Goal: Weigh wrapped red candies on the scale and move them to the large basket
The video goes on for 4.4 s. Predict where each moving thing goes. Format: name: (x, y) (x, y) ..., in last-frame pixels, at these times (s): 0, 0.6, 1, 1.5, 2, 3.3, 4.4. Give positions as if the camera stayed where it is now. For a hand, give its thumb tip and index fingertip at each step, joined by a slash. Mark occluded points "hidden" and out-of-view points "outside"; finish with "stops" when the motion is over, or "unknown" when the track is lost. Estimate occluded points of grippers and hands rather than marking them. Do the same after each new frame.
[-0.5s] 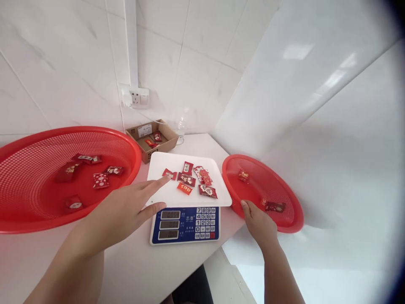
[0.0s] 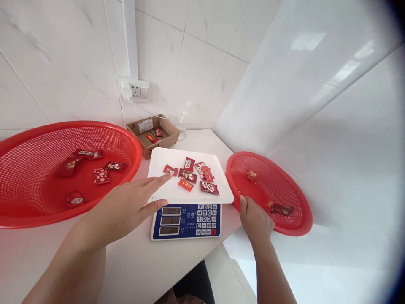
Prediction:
left hand: (165, 198)/(167, 174) (164, 199)/(169, 174) (162, 201)/(167, 177) (161, 198)/(166, 172) (162, 197)/(166, 174) (214, 192)/(208, 174) (184, 158)/(182, 147)
right hand: (243, 197)/(243, 200) (237, 192)/(235, 186) (203, 178)/(199, 172) (220, 192)/(218, 183) (230, 209)/(227, 206) (223, 207)/(217, 205) (222, 208)/(217, 207)

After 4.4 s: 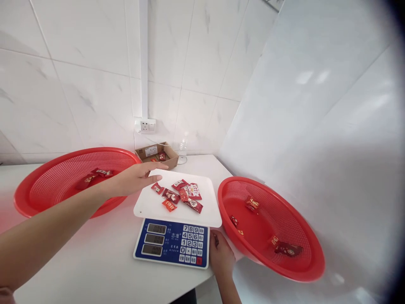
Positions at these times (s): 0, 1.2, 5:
left hand: (163, 174)/(168, 167) (180, 196)/(181, 179) unknown

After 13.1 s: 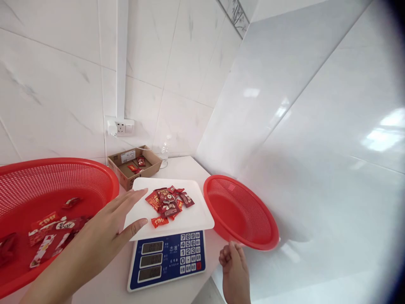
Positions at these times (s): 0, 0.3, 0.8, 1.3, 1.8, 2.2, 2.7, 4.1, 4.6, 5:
bunch of dark red candies: (182, 200) (182, 200) (184, 200) (193, 212) (169, 214) (120, 187) (115, 193) (158, 212) (152, 213) (119, 197)
left hand: (144, 220)/(145, 190) (141, 221)/(144, 192) (141, 220)/(143, 192) (163, 221)/(167, 192) (161, 201)/(170, 191) (106, 182)/(117, 173) (110, 184)/(123, 180) (151, 195)/(161, 194) (155, 201)/(158, 192) (116, 188)/(121, 178)
right hand: (232, 239)/(229, 247) (190, 199)/(187, 191) (185, 198)/(182, 196) (192, 207)/(194, 200) (163, 221)/(166, 193) (182, 212)/(179, 199) (175, 219)/(169, 212) (179, 211)/(167, 201) (166, 220)/(167, 194) (181, 215)/(178, 203)

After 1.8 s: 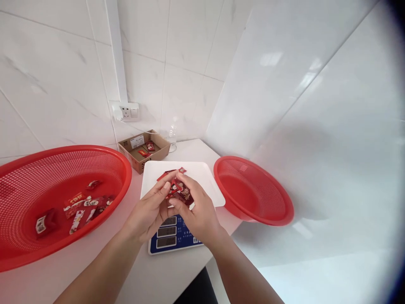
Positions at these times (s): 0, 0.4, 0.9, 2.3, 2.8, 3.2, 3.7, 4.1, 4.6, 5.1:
bunch of dark red candies: (178, 191) (129, 168) (124, 173) (167, 189) (162, 191) (129, 177) (130, 177) (127, 178) stops
left hand: (171, 181)/(179, 171) (117, 164)/(126, 155) (120, 166)/(132, 161) (160, 175)/(170, 174) (166, 181)/(167, 173) (127, 170)/(129, 160) (129, 172)/(129, 162) (128, 172)/(129, 161) (128, 173)/(127, 162) (126, 173)/(125, 162)
right hand: (174, 198)/(175, 172) (192, 191)/(189, 180) (186, 198)/(180, 192) (189, 189)/(177, 181) (177, 198)/(176, 174) (192, 194)/(188, 184) (179, 195)/(174, 188) (177, 192)/(176, 184) (176, 188)/(175, 176) (175, 189)/(174, 180)

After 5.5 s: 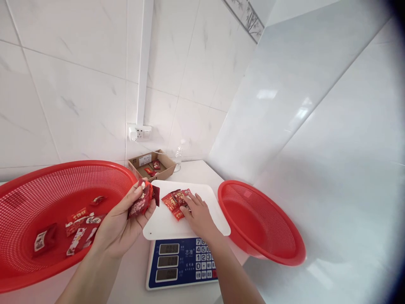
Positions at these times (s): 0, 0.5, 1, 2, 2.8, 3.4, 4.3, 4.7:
bunch of dark red candies: (143, 198) (142, 197) (136, 195) (118, 214) (127, 205) (133, 204) (120, 217) (105, 226)
left hand: (141, 192)/(142, 181) (139, 191)/(141, 180) (129, 185)/(134, 178) (120, 187)/(142, 198) (127, 197)/(136, 187) (131, 198)/(136, 181) (121, 193)/(133, 187) (117, 189)/(130, 192)
right hand: (183, 206)/(182, 197) (184, 197)/(182, 195) (231, 249)/(227, 242) (228, 253)/(225, 249) stops

